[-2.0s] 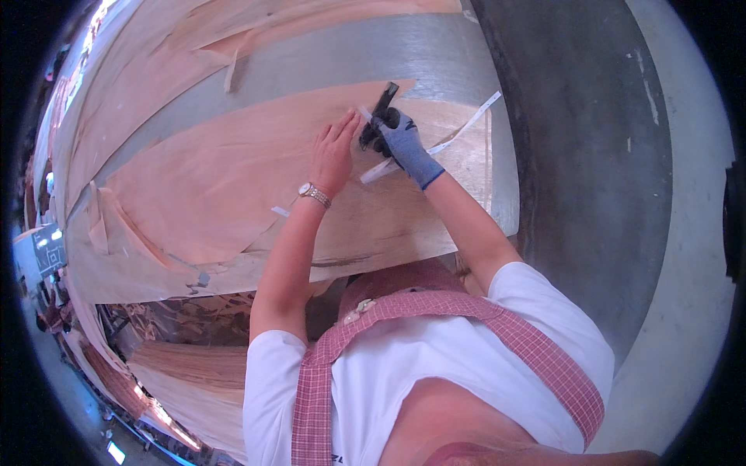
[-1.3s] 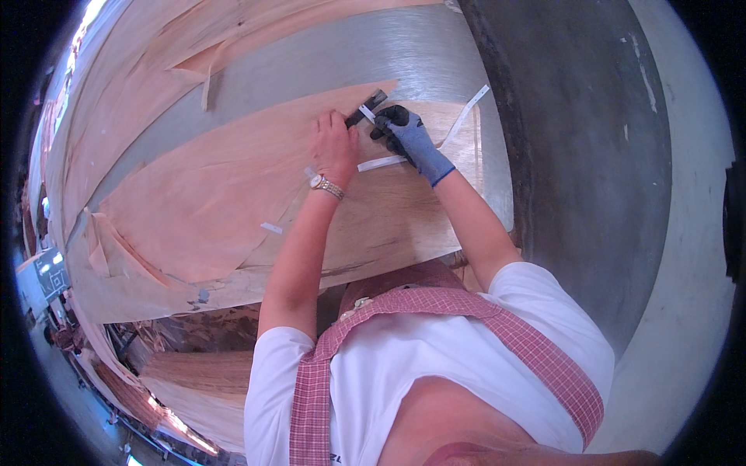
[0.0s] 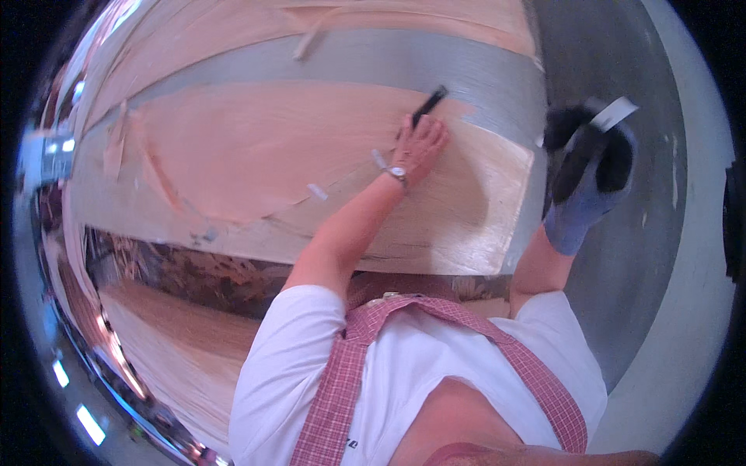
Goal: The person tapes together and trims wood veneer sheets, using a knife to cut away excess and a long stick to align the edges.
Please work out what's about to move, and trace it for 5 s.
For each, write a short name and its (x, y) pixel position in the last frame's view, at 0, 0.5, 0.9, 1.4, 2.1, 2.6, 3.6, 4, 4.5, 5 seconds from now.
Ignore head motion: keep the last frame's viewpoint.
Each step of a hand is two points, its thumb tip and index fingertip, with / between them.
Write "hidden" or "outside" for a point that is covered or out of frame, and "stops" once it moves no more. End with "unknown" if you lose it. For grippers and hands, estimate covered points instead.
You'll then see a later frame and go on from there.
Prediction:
white tape strip: (613, 114) (376, 202) (351, 218) (362, 225) (415, 189) (426, 194) (447, 199) (449, 197) (448, 191) (454, 187)
left hand: (435, 146)/(448, 129) (269, 234)/(255, 215) (263, 223)/(255, 204) (276, 214)/(277, 201) (286, 233)/(286, 216) (315, 246)/(315, 222) (373, 277)/(358, 249) (374, 275)/(356, 245) (376, 271)/(358, 240) (389, 265)/(372, 231)
right hand: (584, 138)/(587, 120) (293, 209)/(295, 208) (285, 213)/(287, 215) (296, 225)/(301, 230) (475, 143)/(479, 129) (368, 220)/(370, 214) (362, 240)/(365, 222) (364, 239)/(366, 224) (377, 233)/(387, 221) (385, 224)/(391, 212)

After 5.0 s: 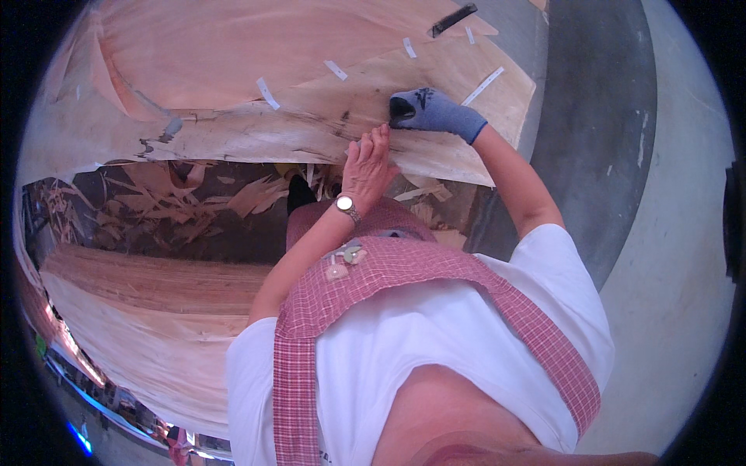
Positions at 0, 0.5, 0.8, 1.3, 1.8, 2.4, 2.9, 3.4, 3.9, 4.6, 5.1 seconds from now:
white tape strip: (478, 91) (471, 118) (418, 103) (265, 6) (127, 29) (151, 16) (151, 6) (150, 14) outside hidden (119, 57)
curled veneer offcut: (101, 68) (101, 68) (101, 68) (101, 68) (101, 68) (101, 68) (71, 56) (73, 54) (76, 55) (73, 67) (73, 73)
left hand: (395, 169)/(385, 126) (397, 165)/(390, 121) (397, 151)/(395, 113) (179, 3)/(187, 4) (126, 36)/(128, 9) (99, 57)/(84, 57) unknown
right hand: (397, 121)/(402, 110) (414, 155)/(425, 151) (436, 120)/(422, 127) (332, 22)/(326, 25) (130, 26)/(138, 35) (117, 8)/(116, 12) (115, 3)/(119, 6) (112, 13)/(117, 15) (125, 2)/outside unknown

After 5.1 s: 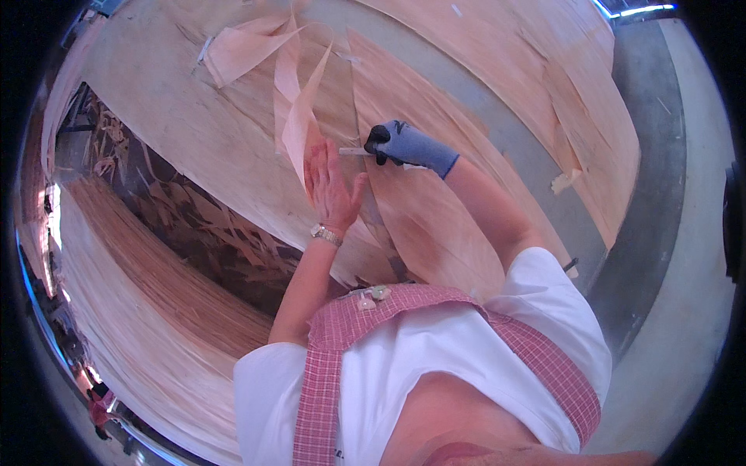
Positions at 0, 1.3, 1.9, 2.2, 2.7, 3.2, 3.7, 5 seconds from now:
white tape strip: (364, 151) (367, 150) (364, 142) (363, 144) (414, 115) (476, 205) (430, 224) (430, 171)
curled veneer offcut: (291, 99) (298, 107) (295, 120) stops
left hand: (366, 173)/(330, 142) (382, 174)/(346, 139) (371, 194)/(336, 165) (374, 196)/(337, 164) (385, 199)/(336, 163) (380, 184)/(361, 181) (372, 181)/(359, 180) (377, 182)/(364, 150)
right hand: (368, 149)/(369, 152) (371, 145)/(378, 149) (372, 139)/(378, 141) (374, 145)/(379, 146) (417, 144)/(420, 134) (483, 232)/(485, 221) (440, 243)/(439, 235) (353, 113)/(366, 103)

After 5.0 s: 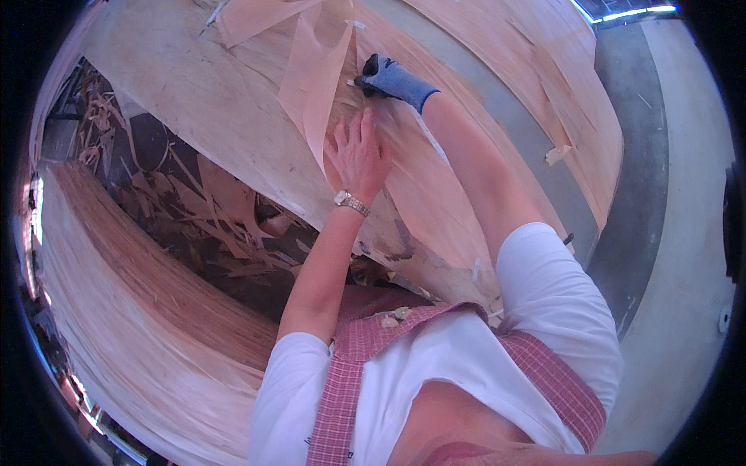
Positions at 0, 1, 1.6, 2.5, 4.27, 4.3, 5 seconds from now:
black knife: (568, 239) (568, 239) (568, 239) (568, 239) (568, 239) (568, 239) (552, 237)
white tape strip: (429, 137) (456, 176) (440, 306) (425, 204) (336, 299) (337, 300) (350, 289)
left hand: (381, 140)/(369, 107) (370, 109)/(366, 80) (405, 222)/(390, 227) (409, 219)/(383, 186) (394, 208)/(371, 166) (395, 208)/(373, 165) (382, 205)/(364, 163)
right hand: (354, 81)/(366, 73) (452, 229)/(448, 224) (453, 303)/(454, 296) (391, 181)/(391, 179) (510, 253)/(517, 241) (525, 245)/(532, 236) (556, 237)/(556, 229)

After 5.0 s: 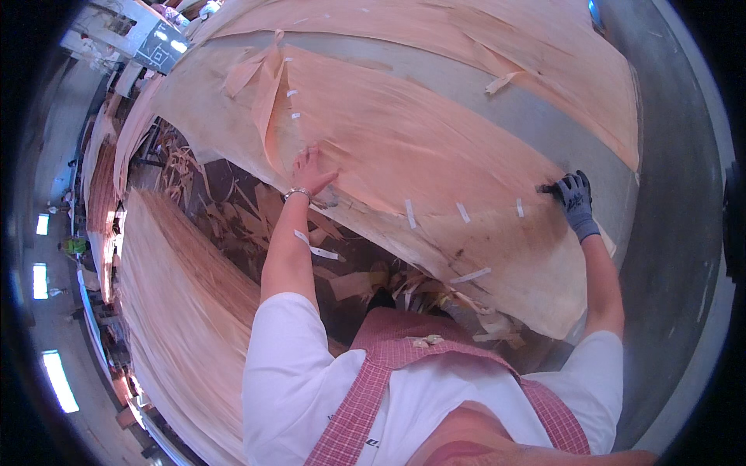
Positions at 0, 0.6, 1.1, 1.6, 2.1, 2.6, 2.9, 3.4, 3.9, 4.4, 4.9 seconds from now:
black knife: (549, 189) (576, 181) (555, 271) (559, 264) (565, 257) (564, 260) (564, 260) (562, 260) (561, 260) (438, 348) (446, 345)
white tape strip: (315, 248) (308, 256) (338, 306) (358, 310) (375, 313) (307, 377) (338, 355) (324, 371) (311, 374) (313, 375) (317, 372)
large patched veneer sheet: (332, 140) (334, 144) (364, 151) (363, 157) (342, 157) (338, 166) (349, 167) (345, 170) (356, 178) (361, 182) (365, 183)
left hand: (335, 174)/(315, 143) (330, 176)/(310, 148) (439, 238)/(444, 199) unknown
right hand: (562, 192)/(557, 181) (575, 198)/(580, 188) (558, 276)/(571, 259) (561, 269)/(575, 252) (568, 265)/(580, 247) (570, 261)/(581, 246) (578, 261)/(584, 246) (574, 258)/(581, 242) (569, 262)/(574, 247) (448, 340)/(437, 325) (450, 344)/(448, 333)

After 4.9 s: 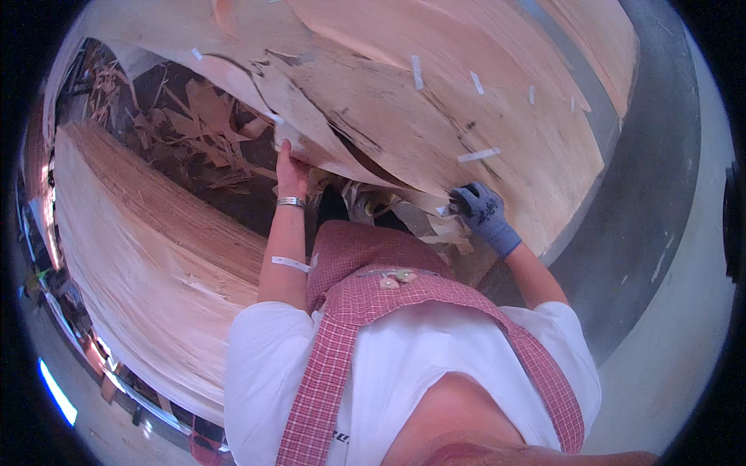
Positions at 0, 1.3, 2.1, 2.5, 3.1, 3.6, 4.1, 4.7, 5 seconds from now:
black knife: (457, 206) (288, 4) outside outside outside hidden hidden hidden hidden
white tape strip: (293, 263) (137, 156) (83, 78) (76, 61) (92, 21) hidden hidden hidden hidden
large patched veneer sheet: (338, 41) (275, 25) stops
left hand: (283, 141)/(295, 135) (198, 48)/(200, 34) unknown
right hand: (457, 207)/(455, 193) (293, 7)/outside (311, 29)/(328, 10) outside outside unknown

